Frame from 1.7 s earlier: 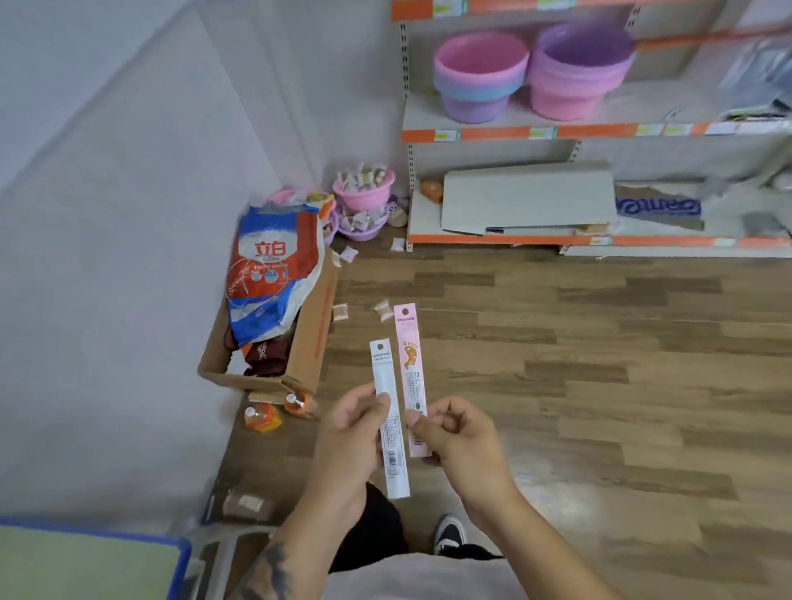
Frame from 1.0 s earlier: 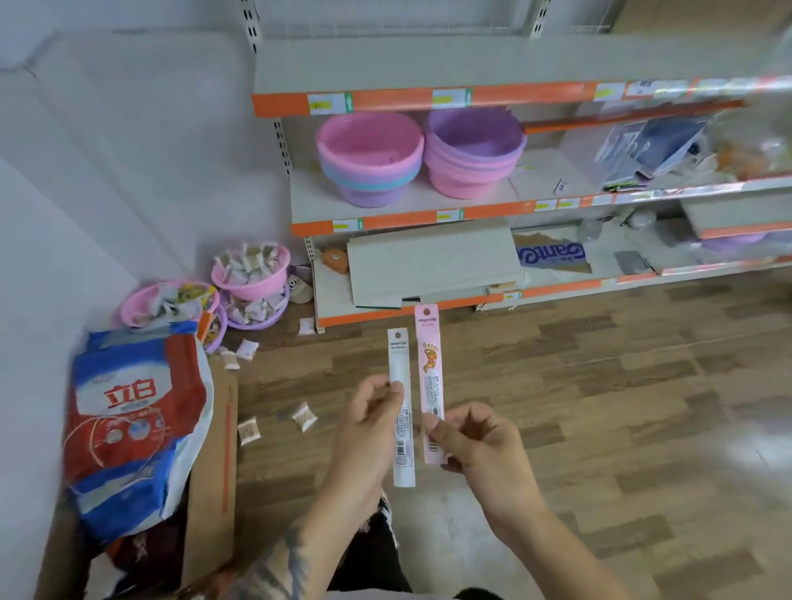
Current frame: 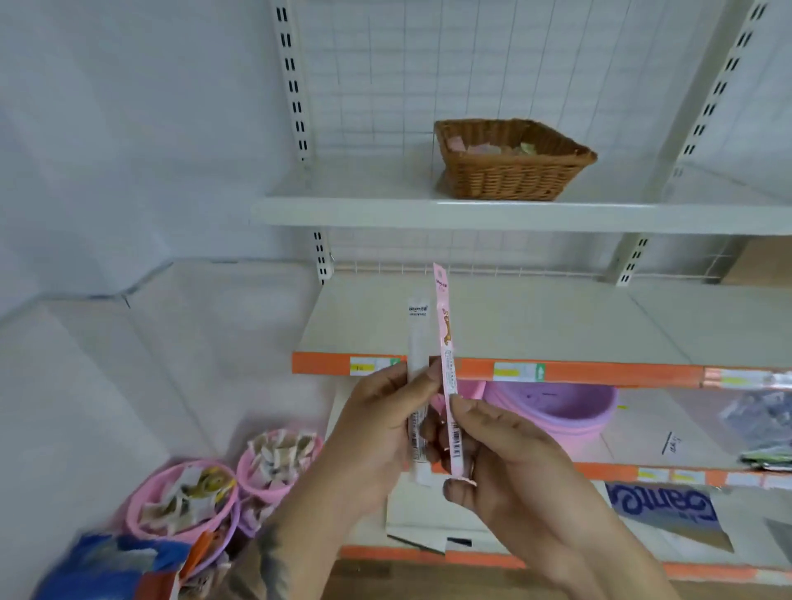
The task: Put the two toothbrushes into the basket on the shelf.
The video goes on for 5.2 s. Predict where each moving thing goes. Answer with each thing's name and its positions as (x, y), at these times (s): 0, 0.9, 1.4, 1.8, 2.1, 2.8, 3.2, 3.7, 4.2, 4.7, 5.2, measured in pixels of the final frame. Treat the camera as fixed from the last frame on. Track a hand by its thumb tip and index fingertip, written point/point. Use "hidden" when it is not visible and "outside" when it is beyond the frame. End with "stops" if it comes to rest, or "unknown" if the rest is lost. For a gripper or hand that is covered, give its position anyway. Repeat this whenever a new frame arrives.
white slim toothbrush pack: (421, 388) (484, 161) (452, 143) (437, 152) (448, 152) (511, 111) (507, 155) hidden hidden hidden hidden
pink toothbrush pack with footprint picture: (448, 369) (528, 150) (503, 155) (498, 160) (498, 160) (498, 160) (498, 160) hidden hidden hidden hidden
left hand: (448, 371)/(456, 379) (511, 152)/(510, 167) (467, 127)/(481, 142) (441, 120)/(472, 145) (437, 132)/(474, 143) (436, 201)/(422, 199) (430, 214)/(419, 205) (430, 219)/(420, 201) (423, 350)/(391, 316) outside unknown
right hand: (454, 406)/(433, 422) (531, 167)/(534, 155) (511, 147)/(504, 153) (504, 123)/(501, 128) (463, 162)/(462, 157) (525, 110)/(519, 100) (522, 149)/(514, 155) (479, 192)/(495, 146) (487, 315)/(483, 250) (376, 571)/(339, 461) unknown

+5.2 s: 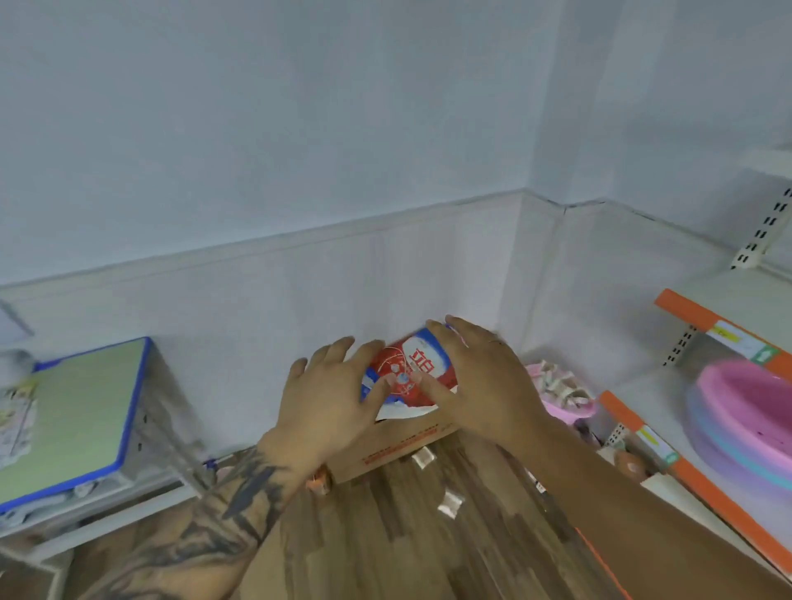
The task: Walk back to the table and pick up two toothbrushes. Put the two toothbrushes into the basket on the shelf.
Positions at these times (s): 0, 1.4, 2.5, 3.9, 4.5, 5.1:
yellow toothbrush pack with purple footprint: hidden hidden outside outside outside (50, 496)
light blue toothbrush pack: hidden outside outside outside outside (44, 519)
left hand: (388, 375)/(379, 337) outside outside outside outside (41, 505)/(49, 501)
right hand: (416, 372)/(431, 323) (10, 420)/(33, 396) (2, 417)/(17, 425) outside outside (19, 527)/(4, 549)

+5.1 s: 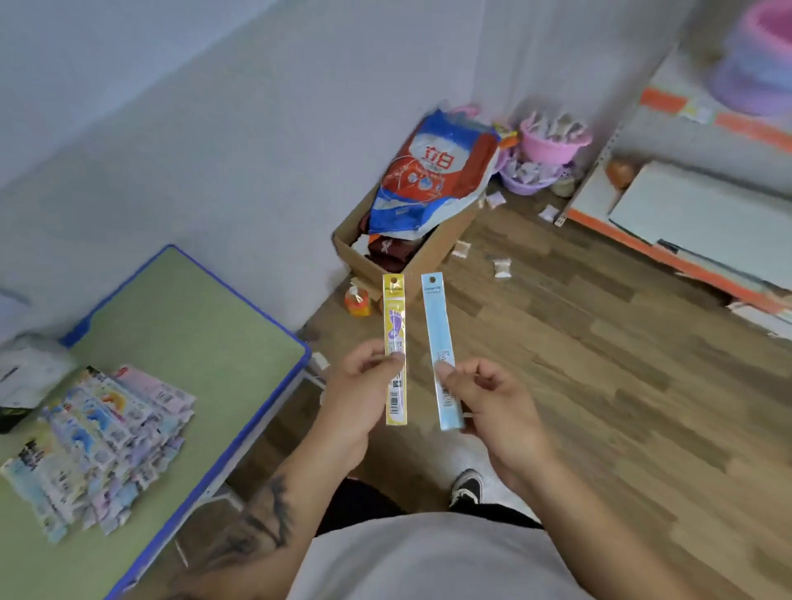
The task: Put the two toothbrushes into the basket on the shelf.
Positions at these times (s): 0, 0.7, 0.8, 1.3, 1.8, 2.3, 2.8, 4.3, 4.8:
yellow toothbrush pack with purple footprint: (395, 349) (683, 293) (717, 258) outside outside outside outside outside outside
light blue toothbrush pack: (442, 351) (730, 324) (759, 289) outside outside outside outside outside outside
left hand: (401, 356)/(408, 348) (687, 302)/(694, 300) (717, 268)/(729, 268) outside outside outside outside outside outside
right hand: (436, 365)/(446, 384) (723, 338)/(726, 348) (751, 303)/(752, 308) outside outside outside outside outside outside

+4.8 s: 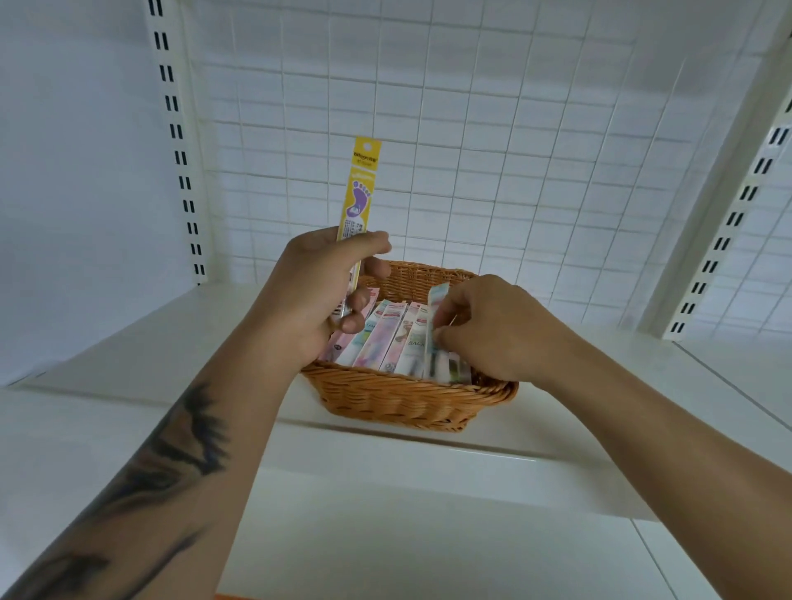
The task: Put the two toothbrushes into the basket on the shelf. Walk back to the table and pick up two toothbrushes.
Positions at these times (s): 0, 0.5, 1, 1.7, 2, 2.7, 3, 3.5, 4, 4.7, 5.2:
yellow toothbrush pack with purple footprint: (353, 230) (379, 239) (417, 217) (466, 344) (468, 347) hidden hidden hidden hidden hidden hidden
light blue toothbrush pack: (433, 332) (443, 348) (443, 348) (443, 348) (443, 348) hidden hidden hidden hidden hidden hidden
left hand: (383, 241)/(387, 251) (386, 229)/(408, 260) (410, 241)/(425, 254) (425, 324)/(409, 310) (423, 326)/(405, 315) outside unknown
right hand: (439, 329)/(432, 332) (431, 283)/(429, 290) (419, 242)/(433, 223) (475, 346)/(462, 351) (467, 353)/(467, 353) outside outside unknown

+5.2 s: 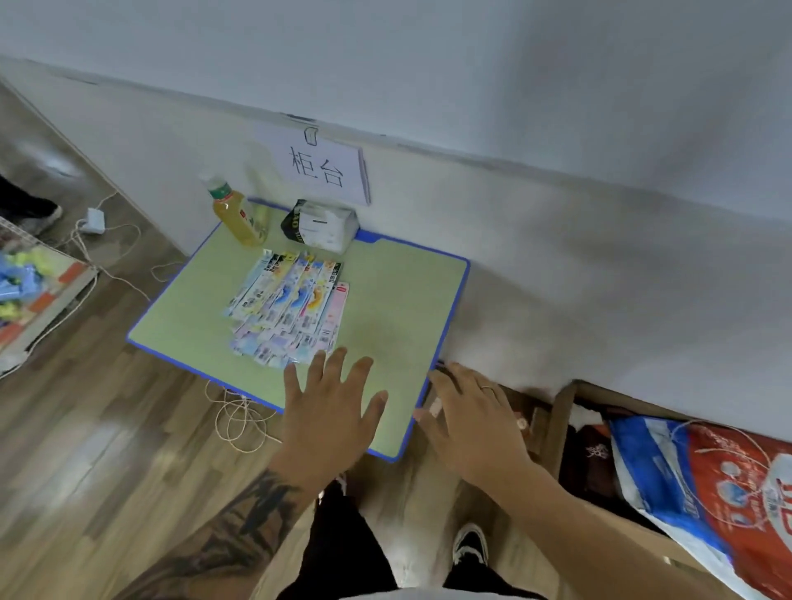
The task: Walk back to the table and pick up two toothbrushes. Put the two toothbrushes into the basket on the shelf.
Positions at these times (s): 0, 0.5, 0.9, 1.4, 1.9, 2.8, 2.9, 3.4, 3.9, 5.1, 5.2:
orange and white cartoon toothbrush pack: (314, 299) (314, 299) (316, 294) (281, 276) (268, 294) (362, 381) (388, 435) outside hidden hidden hidden
black and white toothbrush pack: (325, 302) (325, 302) (325, 302) (325, 302) (322, 304) (390, 396) (413, 459) outside hidden hidden hidden
left hand: (383, 394)/(366, 369) (298, 321)/(299, 298) (287, 309)/(295, 297) (283, 272)/(279, 286) (274, 290)/(274, 295) (357, 387)/(370, 389) (381, 441)/(398, 450) outside unknown
right hand: (419, 406)/(431, 370) (322, 337)/(336, 340) (310, 300)/(323, 310) (268, 291)/(273, 306) (314, 300)/(318, 309) (364, 392)/(375, 416) (387, 462)/(390, 486) outside unknown

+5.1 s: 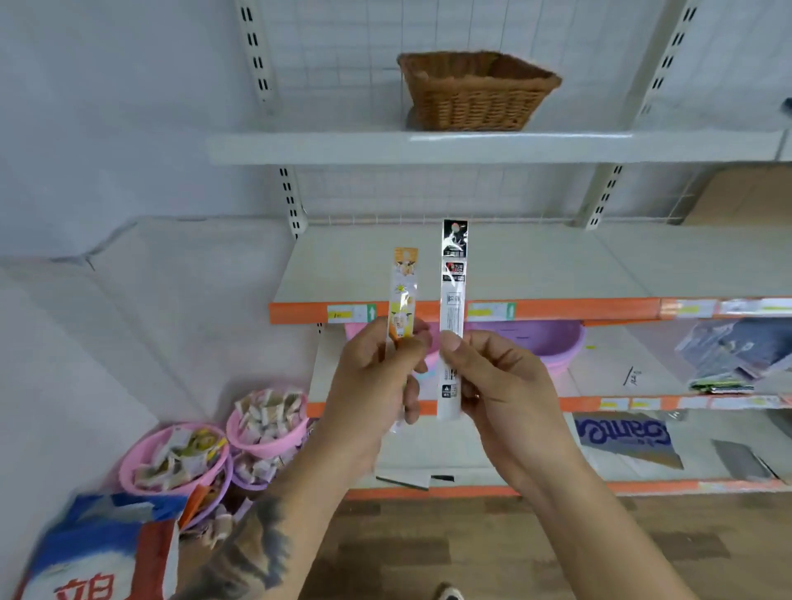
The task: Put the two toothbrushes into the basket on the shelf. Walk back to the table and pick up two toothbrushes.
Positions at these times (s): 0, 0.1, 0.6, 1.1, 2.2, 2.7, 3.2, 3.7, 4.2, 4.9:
orange and white cartoon toothbrush pack: (400, 336) (434, 283) (485, 133) (468, 52) (439, 72) (462, 31) (487, 79) (481, 71) hidden hidden
black and white toothbrush pack: (452, 319) (483, 250) (541, 88) outside hidden hidden hidden hidden hidden hidden
left hand: (424, 335)/(429, 335) (461, 282)/(466, 289) (526, 129)/(515, 149) (491, 42)/(482, 82) (439, 44)/(472, 79) (454, 43)/(468, 52) (406, 161)/(384, 143) (408, 164)/(387, 140) (441, 234)/(410, 208) outside
right hand: (450, 341)/(442, 362) (474, 270)/(459, 293) (541, 111)/(512, 126) outside (486, 68)/(469, 54) (473, 58)/(466, 37) (504, 69)/(502, 70) (504, 59)/(499, 63) (485, 241)/(487, 219) outside/(269, 536)

